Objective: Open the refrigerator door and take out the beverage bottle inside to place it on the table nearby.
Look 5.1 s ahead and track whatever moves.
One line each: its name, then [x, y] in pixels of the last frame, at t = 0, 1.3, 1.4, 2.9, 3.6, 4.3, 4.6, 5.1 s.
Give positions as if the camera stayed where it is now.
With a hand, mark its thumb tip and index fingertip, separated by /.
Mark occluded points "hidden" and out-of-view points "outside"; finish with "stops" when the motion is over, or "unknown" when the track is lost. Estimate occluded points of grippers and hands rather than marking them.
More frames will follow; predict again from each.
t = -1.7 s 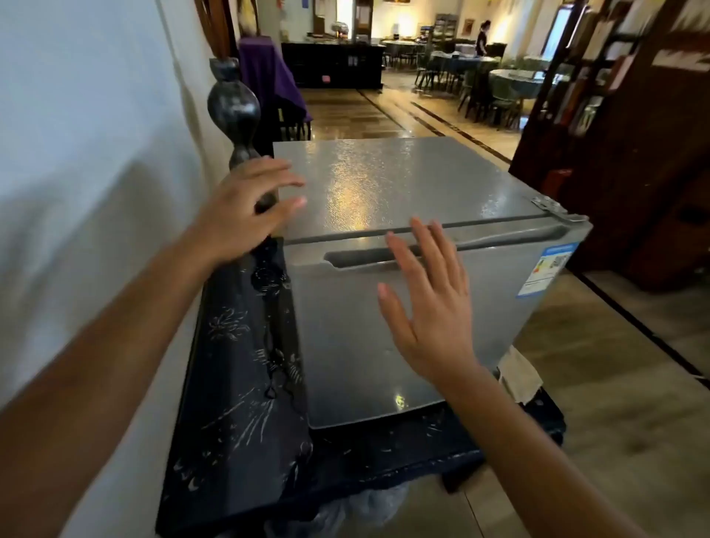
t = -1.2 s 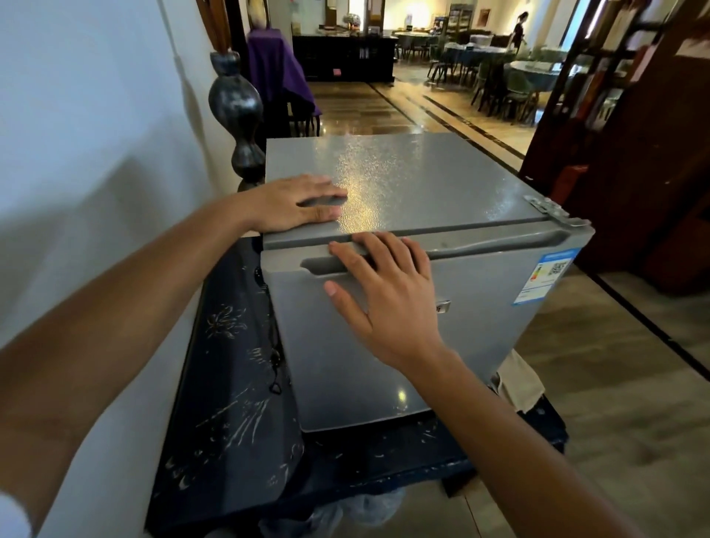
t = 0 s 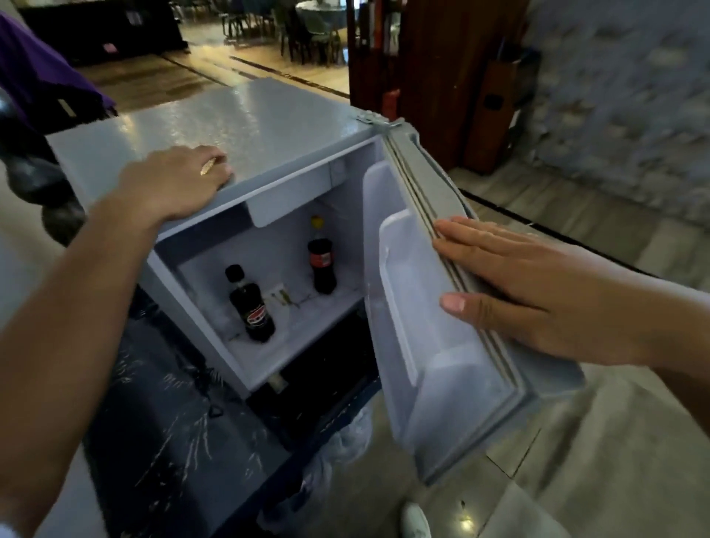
gray mini refrigerator door: [444, 311] [501, 230] [498, 228] [444, 228] stops
Pepsi bottle with black cap: [251, 306] [251, 306] [251, 306] [251, 306] [246, 302] [253, 310] [254, 351] [150, 484]
cola bottle with yellow cap: [321, 258] [321, 258] [321, 258] [321, 258] [320, 252] [323, 263] [307, 287] [236, 382]
left hand: [228, 165]/[221, 155] [251, 169]/[238, 147] [252, 168]/[239, 146] [263, 286]/[236, 262] [261, 293]/[221, 259] [280, 295]/[239, 286] [281, 327]/[232, 325] [173, 459]/[99, 457]
right hand: [451, 296]/[425, 226] [514, 173]/[559, 128] [515, 166]/[556, 127] [313, 244]/[306, 216] [315, 249]/[310, 223] [317, 273]/[318, 240] [304, 293]/[296, 258] [226, 400]/[213, 358]

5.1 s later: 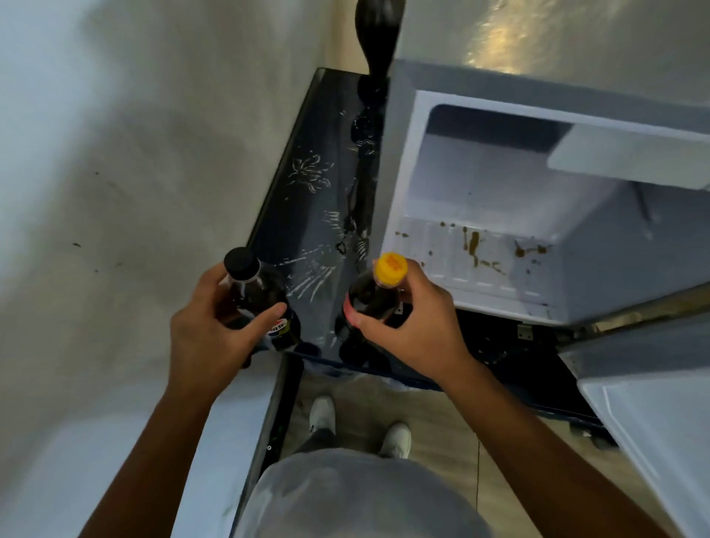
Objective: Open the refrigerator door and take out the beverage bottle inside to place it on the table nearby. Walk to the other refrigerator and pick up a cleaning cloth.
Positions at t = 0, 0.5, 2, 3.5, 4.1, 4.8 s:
Pepsi bottle with black cap: [263, 300] [247, 245] [258, 246] hidden hidden hidden
cola bottle with yellow cap: [373, 300] [313, 247] [309, 244] [319, 266] hidden hidden
left hand: [283, 315]/[246, 262] [260, 249]/[226, 212] [255, 258]/[220, 226] [386, 518]/[383, 504] outside outside
right hand: [353, 313]/[375, 265] [292, 258]/[313, 217] [291, 242]/[316, 211] outside outside outside

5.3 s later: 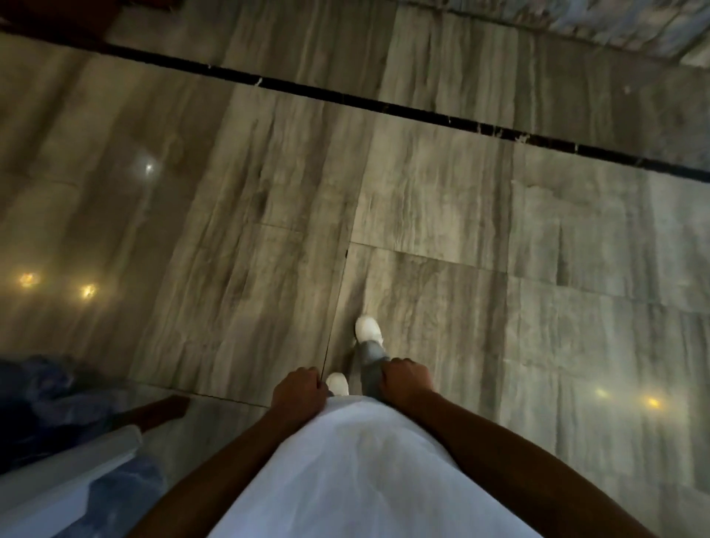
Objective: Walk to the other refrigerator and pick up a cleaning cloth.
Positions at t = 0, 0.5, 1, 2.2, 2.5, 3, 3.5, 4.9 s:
beige cleaning cloth: hidden hidden outside outside outside outside outside [25, 280]
left hand: [323, 380]/[317, 384] [279, 303]/[278, 315] [189, 267]/[193, 281] outside/[15, 342] outside outside outside [59, 252]/[45, 265]
right hand: [377, 376]/[379, 376] [350, 279]/[354, 277] [231, 221]/[242, 221] outside outside outside outside outside

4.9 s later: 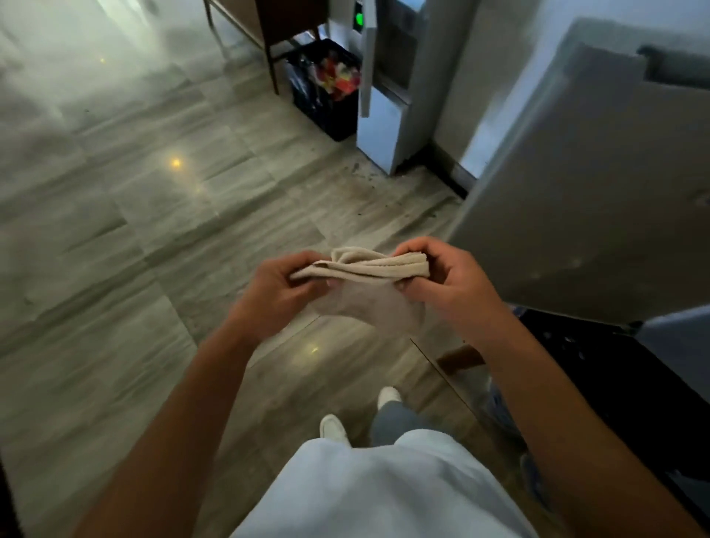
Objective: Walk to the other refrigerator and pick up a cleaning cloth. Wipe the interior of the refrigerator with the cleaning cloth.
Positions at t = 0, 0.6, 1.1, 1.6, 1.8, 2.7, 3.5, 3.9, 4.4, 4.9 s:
beige cleaning cloth: [364, 283] [240, 93] outside outside outside [606, 14] outside outside outside outside
left hand: [333, 285]/[341, 271] [208, 56]/[202, 44] outside outside outside outside outside outside outside outside
right hand: [397, 285]/[390, 266] [271, 85]/[274, 63] outside outside outside [632, 17]/[636, 18] outside outside outside outside

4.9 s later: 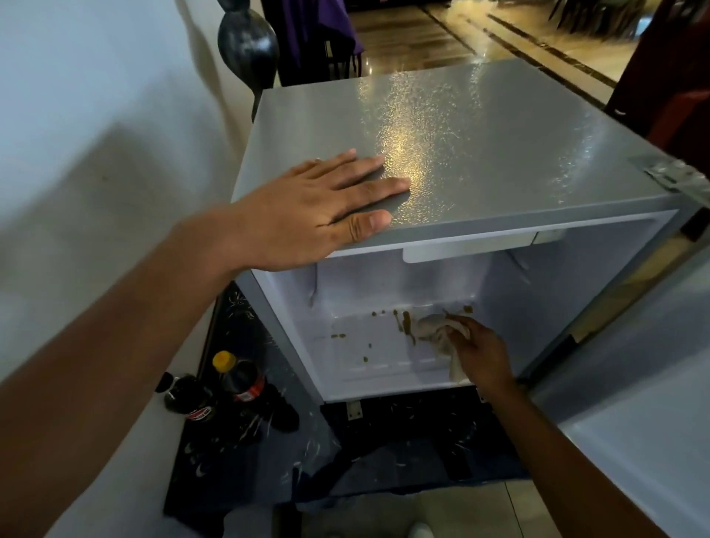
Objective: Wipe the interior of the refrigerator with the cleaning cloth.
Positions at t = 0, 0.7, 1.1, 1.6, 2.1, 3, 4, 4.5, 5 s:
beige cleaning cloth: [446, 338] [453, 351] [465, 341] [431, 356] [456, 324] [449, 325] [462, 325] [473, 324] [409, 343]
left hand: [384, 216]/[406, 174] [383, 220]/[404, 176] [383, 208]/[403, 175] [383, 212]/[393, 165] [383, 210]/[390, 165] [340, 215]/[362, 177] [336, 211]/[357, 177] stops
right hand: [450, 333]/[449, 319] [430, 369]/[437, 354] [441, 348]/[459, 334] [419, 378]/[419, 359] [428, 324]/[444, 304] [420, 328]/[439, 307] [441, 327]/[454, 315] [443, 330]/[460, 307] [382, 354]/[378, 348]

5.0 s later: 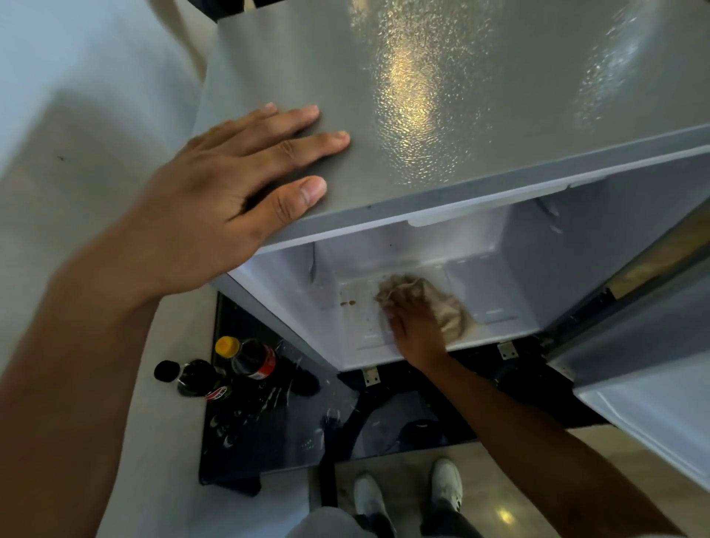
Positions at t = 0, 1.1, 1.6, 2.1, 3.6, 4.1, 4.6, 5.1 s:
beige cleaning cloth: [424, 305] [377, 327] [373, 295] [383, 337] [430, 291] [379, 273] [433, 247] [359, 257]
left hand: [314, 176]/[341, 124] [310, 177]/[337, 126] [309, 175]/[337, 125] [308, 175]/[335, 125] [356, 169]/[382, 117] [367, 162]/[387, 113] [371, 167]/[394, 111] [369, 165]/[395, 117]
right hand: [395, 319]/[390, 312] [361, 360]/[352, 334] [360, 299]/[351, 278] [368, 358]/[348, 340] [441, 268]/[431, 265] [382, 256]/[391, 251] [426, 247]/[441, 232] [347, 271]/[367, 241]

